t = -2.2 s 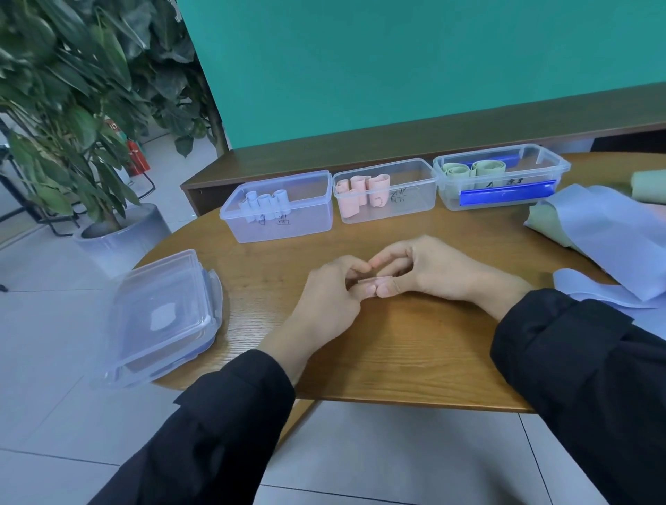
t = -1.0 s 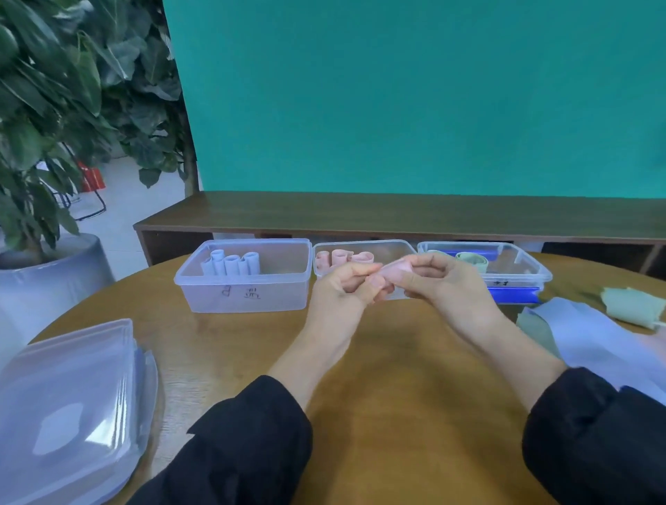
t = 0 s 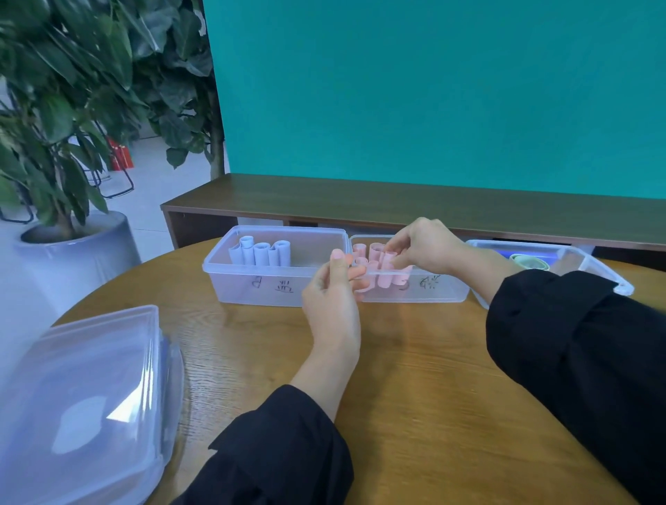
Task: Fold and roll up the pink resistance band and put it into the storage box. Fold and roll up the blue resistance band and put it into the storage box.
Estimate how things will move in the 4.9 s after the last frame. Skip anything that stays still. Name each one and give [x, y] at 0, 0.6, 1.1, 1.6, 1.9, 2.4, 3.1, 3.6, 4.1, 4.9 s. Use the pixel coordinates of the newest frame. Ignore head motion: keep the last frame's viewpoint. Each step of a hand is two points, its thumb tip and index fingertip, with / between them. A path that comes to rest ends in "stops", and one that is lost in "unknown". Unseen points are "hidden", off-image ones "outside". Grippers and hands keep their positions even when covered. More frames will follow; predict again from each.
blue resistance band: outside outside outside outside outside outside outside [413, 477] outside outside
left hand: [335, 252]/[357, 256] [332, 254]/[358, 260] [335, 254]/[359, 262] [382, 288]/[397, 301] [480, 367]/[471, 377] outside [434, 432]/[425, 402] [384, 396]/[351, 397] [388, 419]/[401, 414] outside/[419, 476]
right hand: [395, 263]/[387, 253] [387, 263]/[379, 253] [390, 259]/[385, 250] [434, 274]/[436, 275] [518, 361]/[519, 365] outside [495, 416]/[479, 418] [433, 488]/[439, 454] outside/[443, 432] [460, 367]/[392, 357]

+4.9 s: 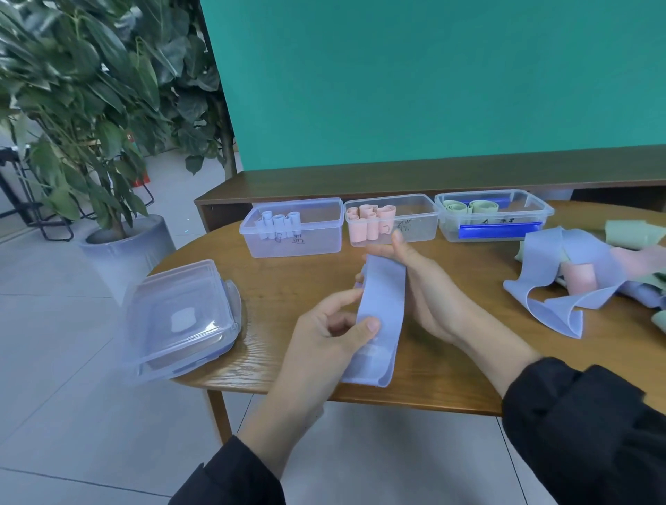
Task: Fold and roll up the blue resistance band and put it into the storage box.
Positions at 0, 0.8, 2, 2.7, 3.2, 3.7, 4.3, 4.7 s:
blue resistance band: [379, 318] [373, 329] [369, 327] [378, 324] stops
left hand: [376, 320]/[375, 293] [373, 341]/[371, 329] [366, 399]/[360, 382] [387, 389]/[380, 388] [377, 378]/[369, 388] [374, 374]/[386, 381] [387, 385]/[381, 384] [380, 370]/[378, 374]
right hand: [389, 232]/[364, 250] [379, 296]/[385, 268] [376, 338]/[376, 305] [410, 391]/[408, 385] [406, 384]/[413, 390] [403, 386]/[400, 387] [405, 390]/[405, 387] [404, 378]/[406, 383]

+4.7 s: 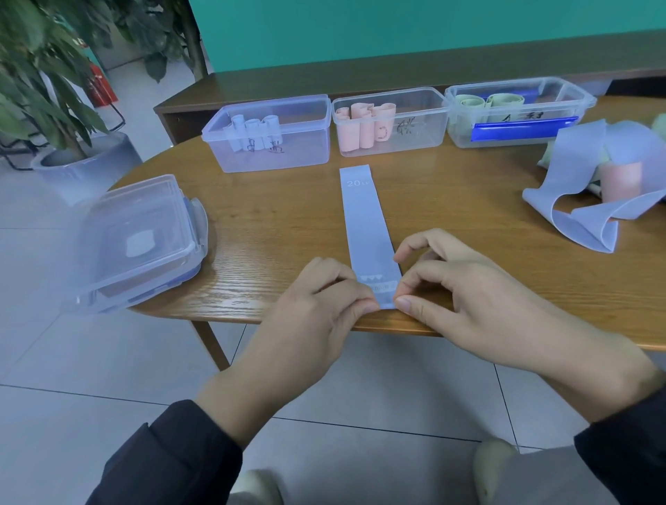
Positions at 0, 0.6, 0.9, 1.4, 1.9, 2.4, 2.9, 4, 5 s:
blue resistance band: [368, 238] [369, 237] [369, 235] [365, 233] [363, 227] [363, 222] [362, 218] [363, 205] [366, 194]
left hand: [370, 293]/[367, 298] [364, 304]/[371, 291] [380, 318]/[368, 285] [391, 317]/[367, 279] [392, 311]/[364, 272] [386, 291]/[360, 257] [383, 281]/[348, 253] [348, 245]/[358, 220] [362, 224]/[368, 209]
right hand: [397, 303]/[400, 308] [396, 288]/[406, 280] [395, 275]/[405, 270] [403, 301]/[383, 286] [391, 306]/[372, 257] [393, 291]/[370, 256] [383, 285]/[370, 242] [376, 256]/[368, 217] [381, 235]/[370, 201]

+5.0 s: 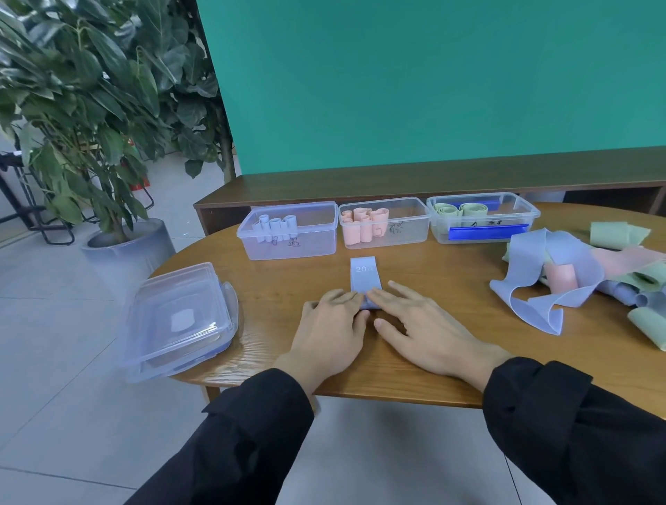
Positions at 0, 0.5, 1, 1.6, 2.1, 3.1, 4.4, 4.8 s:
blue resistance band: [365, 284] [365, 282] [363, 287] [356, 320] [355, 318] [358, 308] [360, 291] [357, 288]
left hand: [363, 308]/[367, 295] [359, 307]/[367, 296] [358, 303]/[360, 298] [350, 343]/[357, 333] [349, 334]/[361, 328] [370, 321]/[358, 305] [351, 261]/[334, 244] [348, 251]/[332, 260]
right hand: [377, 317]/[368, 289] [376, 307]/[369, 282] [388, 300]/[371, 281] [365, 317]/[352, 298] [357, 312]/[346, 288] [366, 282]/[349, 288] [381, 259]/[362, 271] [367, 285]/[360, 270]

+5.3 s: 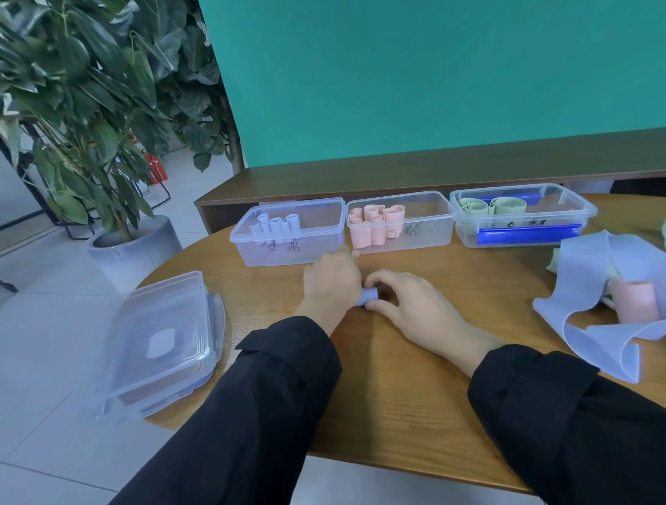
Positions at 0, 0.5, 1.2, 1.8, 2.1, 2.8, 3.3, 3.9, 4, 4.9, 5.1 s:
blue resistance band: [366, 297] [356, 293] [299, 316] [256, 262] [250, 246] [306, 215] [301, 224] stops
left hand: [353, 255]/[343, 262] [360, 306]/[358, 286] [311, 322]/[309, 303] [252, 271]/[243, 255] [245, 254]/[240, 243] [266, 254]/[258, 241] [272, 252]/[265, 241] [273, 250]/[267, 240] [274, 251]/[268, 240] [378, 291]/[380, 280] [419, 315]/[423, 304]
right hand: [367, 303]/[364, 291] [371, 294]/[367, 296] [308, 321]/[304, 299] [278, 255]/[277, 249] [273, 237]/[272, 231] [309, 208]/[313, 203] [303, 220]/[306, 212] [300, 224]/[305, 210] [303, 223]/[307, 209] [434, 305]/[439, 300] [528, 316]/[532, 304]

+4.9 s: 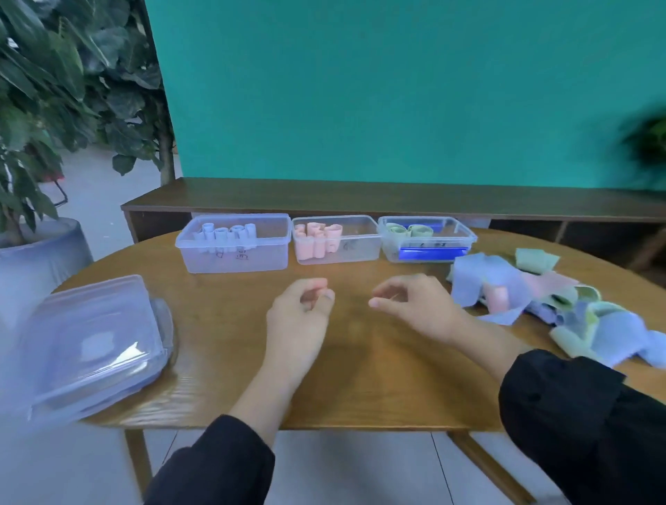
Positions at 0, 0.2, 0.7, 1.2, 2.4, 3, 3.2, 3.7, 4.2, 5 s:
blue resistance band: [485, 283] [485, 283] [481, 278] [396, 316] [301, 313] [335, 364] [339, 350] [347, 343] [339, 335] [340, 342]
left hand: [328, 289]/[329, 280] [360, 308]/[363, 299] [382, 315]/[384, 304] [339, 272]/[324, 255] [271, 225]/[266, 198] [303, 270]/[302, 245] [323, 319]/[331, 297] [336, 316]/[325, 297] [333, 321]/[320, 304] [323, 340]/[318, 332]
right hand: [370, 302]/[374, 299] [435, 309]/[438, 302] [446, 301]/[444, 311] [365, 262]/[363, 261] [303, 243]/[302, 221] [314, 196]/[315, 211] [333, 230]/[336, 238] [333, 235]/[335, 243] [329, 242]/[333, 248] [321, 268]/[333, 266]

